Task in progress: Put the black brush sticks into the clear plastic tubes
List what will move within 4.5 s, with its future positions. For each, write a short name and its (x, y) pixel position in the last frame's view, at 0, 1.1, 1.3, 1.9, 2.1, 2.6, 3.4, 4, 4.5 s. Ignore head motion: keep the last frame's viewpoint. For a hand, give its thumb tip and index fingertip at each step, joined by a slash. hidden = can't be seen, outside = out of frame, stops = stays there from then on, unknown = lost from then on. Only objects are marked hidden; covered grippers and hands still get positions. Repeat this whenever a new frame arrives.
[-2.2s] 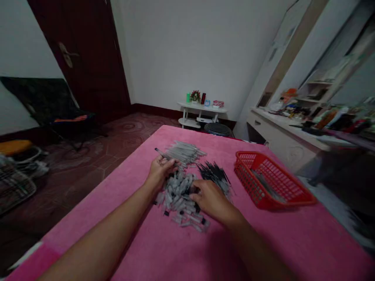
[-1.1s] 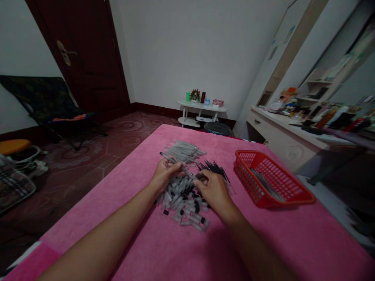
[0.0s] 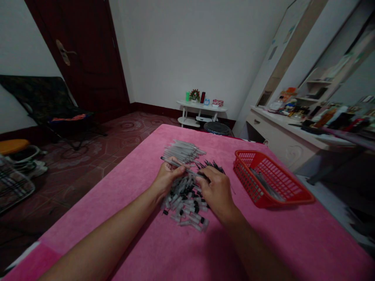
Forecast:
clear plastic pen tube: (176, 166) (186, 170) (207, 162) hidden hidden hidden hidden hidden hidden
thin black stick: hidden hidden hidden hidden hidden hidden (206, 173) (202, 168) (199, 172)
left hand: (187, 168)/(181, 167) (194, 172)/(189, 169) (188, 165)/(186, 163) (172, 163)/(174, 162) (170, 163)/(174, 161) (171, 167)/(176, 165) (169, 164)/(172, 162) (169, 164)/(173, 162) (173, 167)/(178, 166)
right hand: (199, 177)/(197, 177) (200, 178)/(202, 186) (218, 168)/(217, 174) unknown

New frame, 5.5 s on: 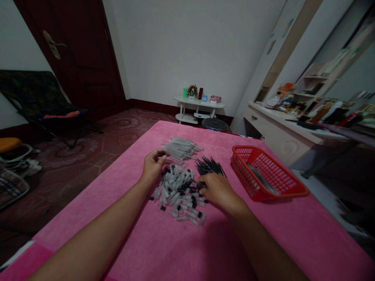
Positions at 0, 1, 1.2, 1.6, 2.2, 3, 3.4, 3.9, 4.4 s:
right hand: (203, 191)/(199, 189) (198, 173)/(196, 169) (198, 173)/(195, 170) (199, 173)/(195, 170) (197, 172)/(195, 173) (195, 174)/(198, 179) stops

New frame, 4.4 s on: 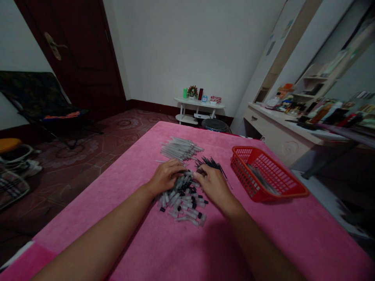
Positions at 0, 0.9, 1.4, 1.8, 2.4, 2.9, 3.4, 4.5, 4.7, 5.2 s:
clear plastic pen tube: (173, 166) (171, 165) (169, 159) (167, 155) (169, 157) (173, 159) (178, 163) (182, 167) (188, 165) hidden
left hand: (182, 173)/(188, 172) (179, 172)/(186, 169) (176, 162)/(179, 160) (172, 154)/(168, 150) (172, 155)/(169, 152) (175, 157)/(171, 156) (178, 158)/(173, 160) (186, 168)/(183, 166) (179, 159)/(181, 159) (145, 147)/(149, 151)
right hand: (195, 172)/(198, 179) (199, 188)/(199, 183) (199, 187)/(199, 184) (199, 179)/(197, 178) (198, 181)/(197, 179) (199, 173)/(197, 168) (199, 171)/(196, 168) (196, 178)/(198, 179) (202, 170)/(202, 174) (268, 165)/(272, 170)

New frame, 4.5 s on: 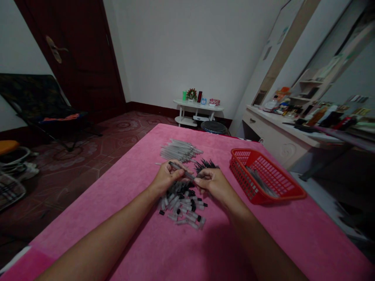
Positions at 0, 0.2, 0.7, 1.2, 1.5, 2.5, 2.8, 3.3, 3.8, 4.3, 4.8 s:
pile of clear and black caps: (182, 202) (182, 202) (182, 202) (182, 202) (182, 202) (173, 190) (171, 190) (177, 191) stops
left hand: (185, 171)/(183, 169) (178, 162)/(180, 162) (145, 150)/(148, 154) (150, 151)/(153, 155) (151, 151)/(154, 156) (155, 152)/(157, 157) (158, 154)/(159, 154) (158, 156)/(160, 155) stops
right hand: (195, 181)/(197, 182) (201, 173)/(201, 177) (266, 168)/(270, 172) (251, 156)/(251, 157) (234, 160)/(233, 162) (177, 206)/(176, 196) (182, 194)/(182, 188) (212, 177)/(210, 166) (207, 182)/(217, 169) (212, 179)/(212, 170) (211, 179)/(210, 173)

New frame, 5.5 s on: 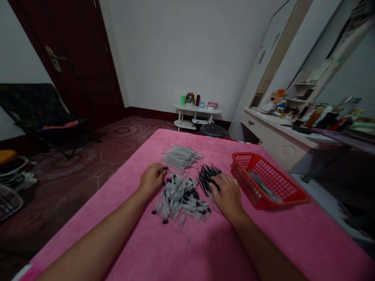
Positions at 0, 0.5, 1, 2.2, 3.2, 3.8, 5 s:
red plastic basket: (267, 182) (267, 182) (267, 182) (267, 182) (262, 181) (254, 177) (262, 178)
left hand: (165, 171)/(169, 169) (166, 174)/(169, 173) (164, 170)/(166, 166) (169, 179)/(181, 174) (167, 171)/(171, 167) stops
right hand: (212, 183)/(209, 179) (203, 186)/(198, 182) (205, 186)/(205, 184) (211, 184)/(205, 182) (284, 176)/(292, 177) (283, 171)/(283, 170) (212, 193)/(205, 191)

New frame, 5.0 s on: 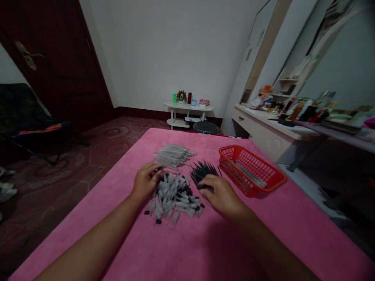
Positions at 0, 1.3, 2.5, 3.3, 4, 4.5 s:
left hand: (161, 171)/(164, 166) (163, 171)/(167, 167) (166, 177)/(173, 173) (168, 178)/(174, 175) stops
right hand: (204, 188)/(197, 187) (189, 182)/(186, 180) (189, 172)/(184, 170) (189, 172)/(185, 173) (188, 171)/(187, 175) (187, 172)/(189, 178)

